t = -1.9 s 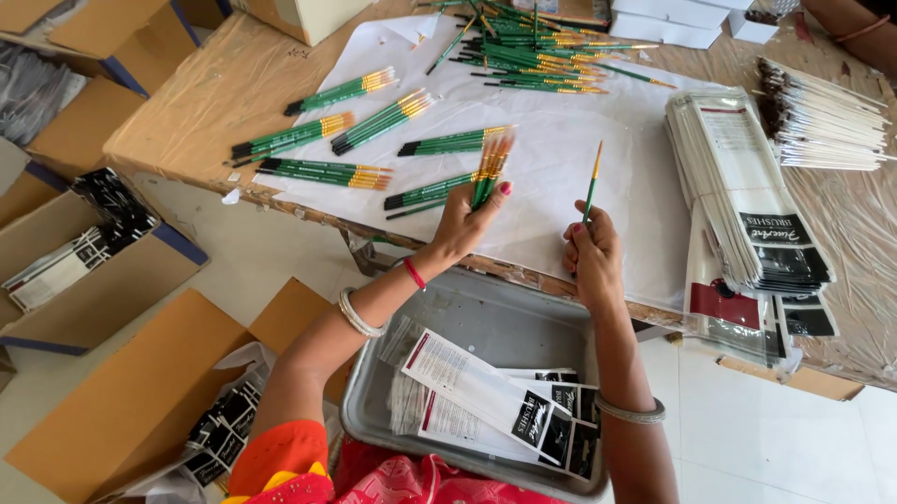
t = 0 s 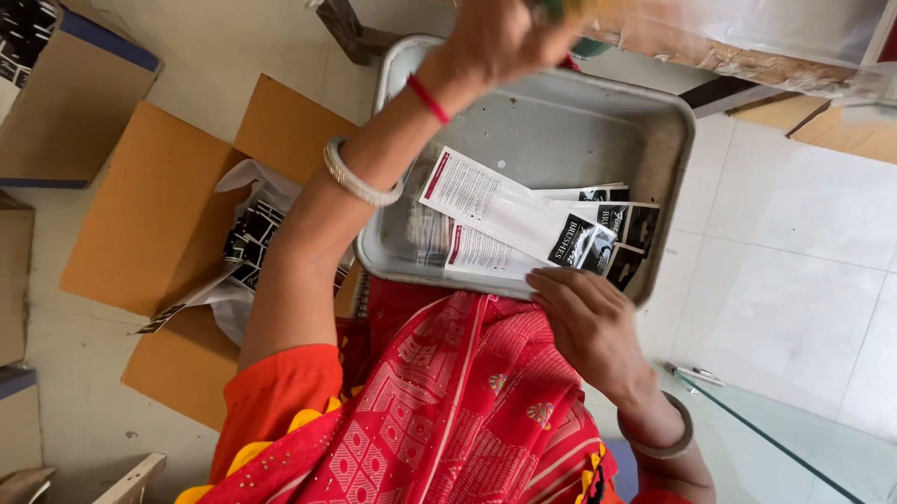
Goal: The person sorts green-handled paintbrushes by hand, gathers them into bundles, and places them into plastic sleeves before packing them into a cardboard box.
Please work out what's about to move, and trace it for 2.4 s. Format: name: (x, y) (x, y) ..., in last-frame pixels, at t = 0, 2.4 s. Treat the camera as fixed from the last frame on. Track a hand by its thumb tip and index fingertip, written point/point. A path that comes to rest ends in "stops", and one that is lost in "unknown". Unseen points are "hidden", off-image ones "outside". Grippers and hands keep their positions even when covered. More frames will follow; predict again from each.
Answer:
grey tray: (526, 175) (565, 215)
left hand: (607, 55)/(568, 62) (550, 218)/(549, 154)

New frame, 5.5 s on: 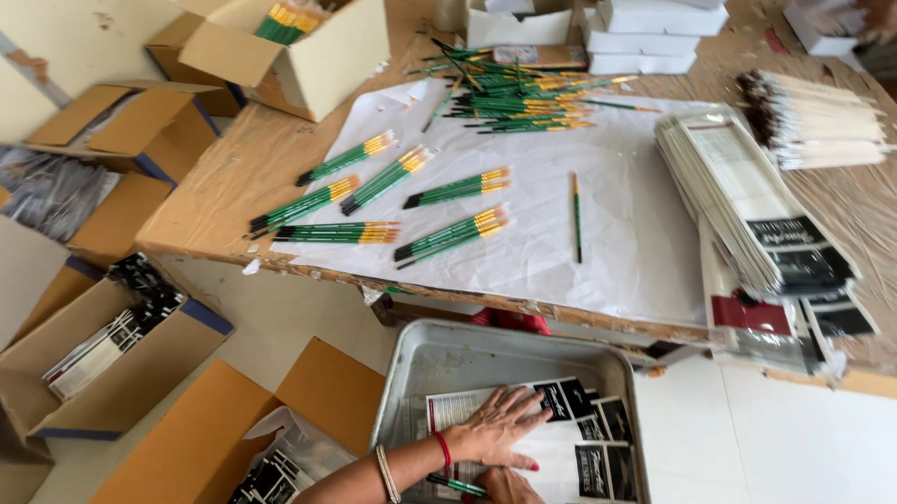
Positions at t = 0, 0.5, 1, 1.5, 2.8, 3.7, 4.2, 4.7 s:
bundle of green paintbrushes: (469, 489) (462, 485) (577, 484) (741, 356) (722, 295) (576, 384) (597, 389) (592, 379)
handful of printed plastic sleeves: (750, 196) (750, 196) (750, 196) (746, 193) hidden (516, 394) (508, 387) (474, 367)
left hand: (537, 473)/(549, 413) (652, 397)/(658, 395) (759, 281)/(742, 262) (753, 256)/(746, 256) unknown
right hand: (472, 503)/(484, 494) (469, 497)/(479, 484) (572, 456)/(590, 479) (747, 339)/(748, 316) (729, 270)/(723, 265) (537, 377)/(532, 363) (554, 350)/(559, 374) (546, 350)/(547, 368)

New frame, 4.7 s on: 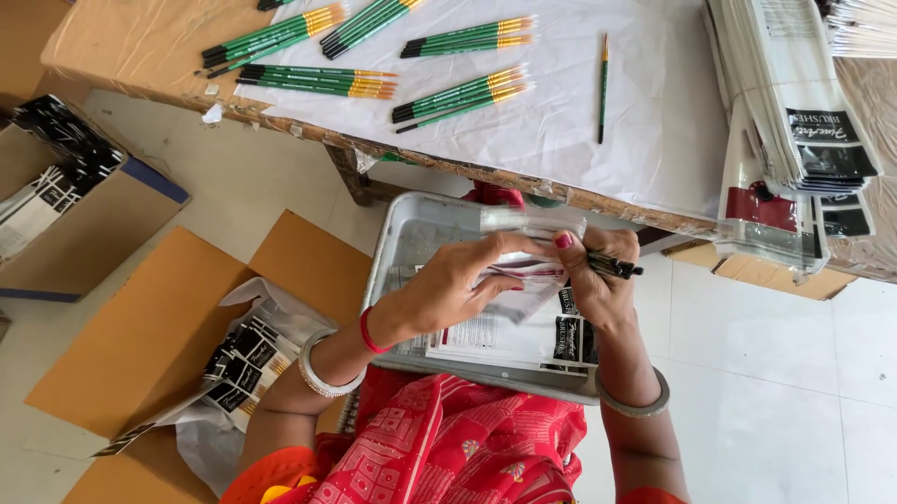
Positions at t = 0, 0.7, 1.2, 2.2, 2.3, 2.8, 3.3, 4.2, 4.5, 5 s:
bundle of green paintbrushes: (605, 263) (731, 340) (569, 230) hidden hidden hidden hidden hidden hidden hidden
bundle of green paintbrushes: (460, 98) (460, 98) (460, 98) (460, 98) (460, 98) (460, 98) (460, 98) (612, 102) (749, 211) (557, 208)
handful of printed plastic sleeves: (526, 263) (558, 258) (548, 258) (501, 250) (490, 276) (424, 237) (447, 255) (457, 258) (506, 215) (522, 242)
left hand: (523, 288)/(532, 245) (532, 274)/(557, 262) (552, 258)/(539, 245) (503, 273)/(517, 228) (496, 287)/(504, 246) (443, 260)/(429, 226) (456, 295)/(459, 286) (460, 287)/(461, 279) (498, 251)/(511, 216) (533, 243)/(512, 234)
right hand: (559, 231)/(552, 250) (693, 278)/(647, 293) (660, 198)/(609, 195) (538, 230)/(521, 226) (528, 219)/(512, 242) (435, 210)/(454, 231) (459, 194)/(473, 212) (599, 77)/(590, 112) (703, 174)/(649, 230) (738, 172)/(676, 156)

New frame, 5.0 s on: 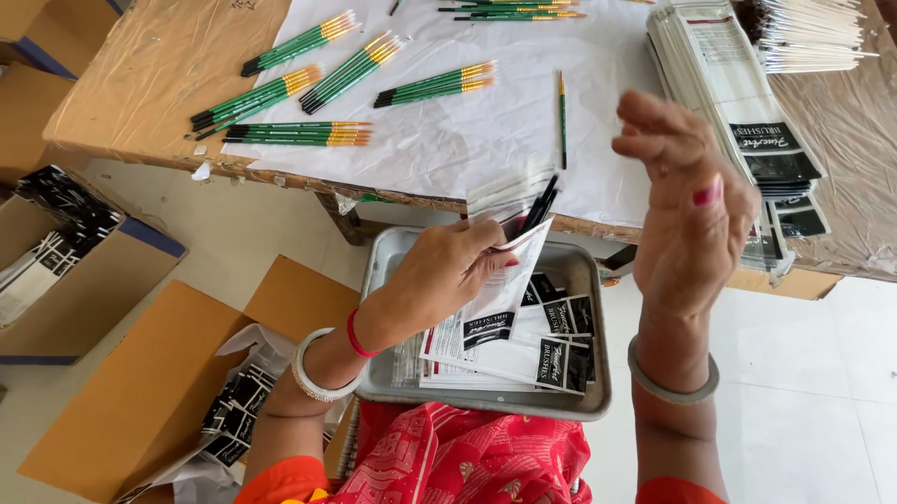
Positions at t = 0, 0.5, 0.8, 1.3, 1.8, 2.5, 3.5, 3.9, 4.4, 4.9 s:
bundle of green paintbrushes: (436, 85) (436, 85) (436, 85) (436, 85) (436, 85) (436, 85) (572, 139) (542, 212) (487, 264) hidden
handful of printed plastic sleeves: (502, 259) (502, 268) (488, 275) (464, 238) (427, 273) (410, 265) (416, 247) (471, 260) (488, 265) (463, 282)
left hand: (512, 259)/(492, 252) (512, 266)/(488, 249) (481, 287)/(474, 249) (471, 269)/(472, 231) (426, 294)/(418, 264) (419, 302)/(416, 302) (421, 273)/(418, 246) (482, 292)/(483, 272) (491, 290)/(467, 281) (432, 299)/(433, 267)
right hand: (680, 178)/(628, 168) (512, 298)/(511, 273) (514, 300)/(510, 285) (503, 265)/(489, 244) (430, 234)/(450, 260) (410, 147)/(405, 145) (542, 120)/(539, 171) (490, 221)/(500, 245) (505, 313)/(517, 282) (481, 314)/(475, 298)

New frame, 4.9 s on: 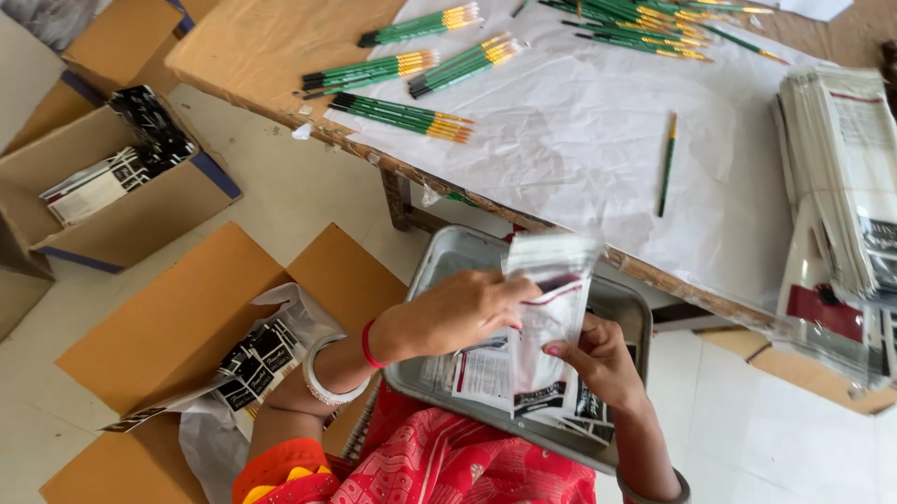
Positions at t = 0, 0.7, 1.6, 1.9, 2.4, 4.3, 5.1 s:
bundle of green paintbrushes: (402, 116) (402, 116) (402, 116) (411, 124) (633, 155) hidden hidden
handful of printed plastic sleeves: (547, 315) (497, 289) (429, 256) (438, 277) (447, 296) hidden (546, 274)
left hand: (521, 324)/(533, 294) (501, 319)/(505, 279) (433, 279)/(437, 261) (447, 313)/(454, 301) (456, 331)/(461, 319) unknown
right hand: (550, 350)/(546, 333) (537, 259)/(524, 286) (429, 194)/(429, 213) (393, 136)/(405, 111) (581, 144)/(584, 146) (560, 371)/(558, 336) (590, 208)/(573, 238)

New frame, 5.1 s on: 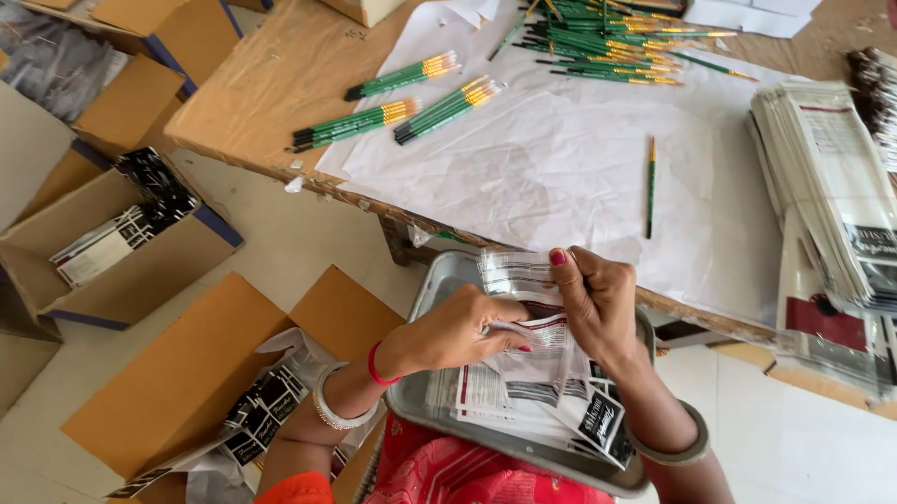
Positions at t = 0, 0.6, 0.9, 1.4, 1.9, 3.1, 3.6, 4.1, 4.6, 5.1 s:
bundle of green paintbrushes: (448, 109) (428, 110) (448, 118) (618, 183) (661, 231) hidden hidden hidden hidden hidden
bundle of green paintbrushes: (353, 125) (353, 125) (353, 125) (353, 125) (353, 125) (353, 125) (353, 125) (353, 125) (353, 125) (335, 117)
handful of printed plastic sleeves: (530, 319) (489, 235) (488, 239) (502, 258) (561, 310) (452, 299) (443, 294) (414, 217) (417, 203) (447, 245)
left hand: (524, 346)/(527, 328) (477, 223)/(483, 208) (477, 226)/(483, 213) (486, 232)/(497, 210) (567, 319)/(573, 300) (472, 254)/(482, 220) (440, 260)/(443, 238) (401, 171)/(394, 131) (401, 184)/(401, 171) (410, 185)/(415, 168)
right hand: (564, 250)/(553, 279) (442, 117)/(426, 91) (454, 124)/(443, 107) (596, 153)/(593, 186) (622, 237)/(619, 252) (528, 288)/(528, 262) (453, 184)/(458, 213) (400, 107)/(409, 139) (375, 94)/(390, 116) (335, 130)/(323, 113)

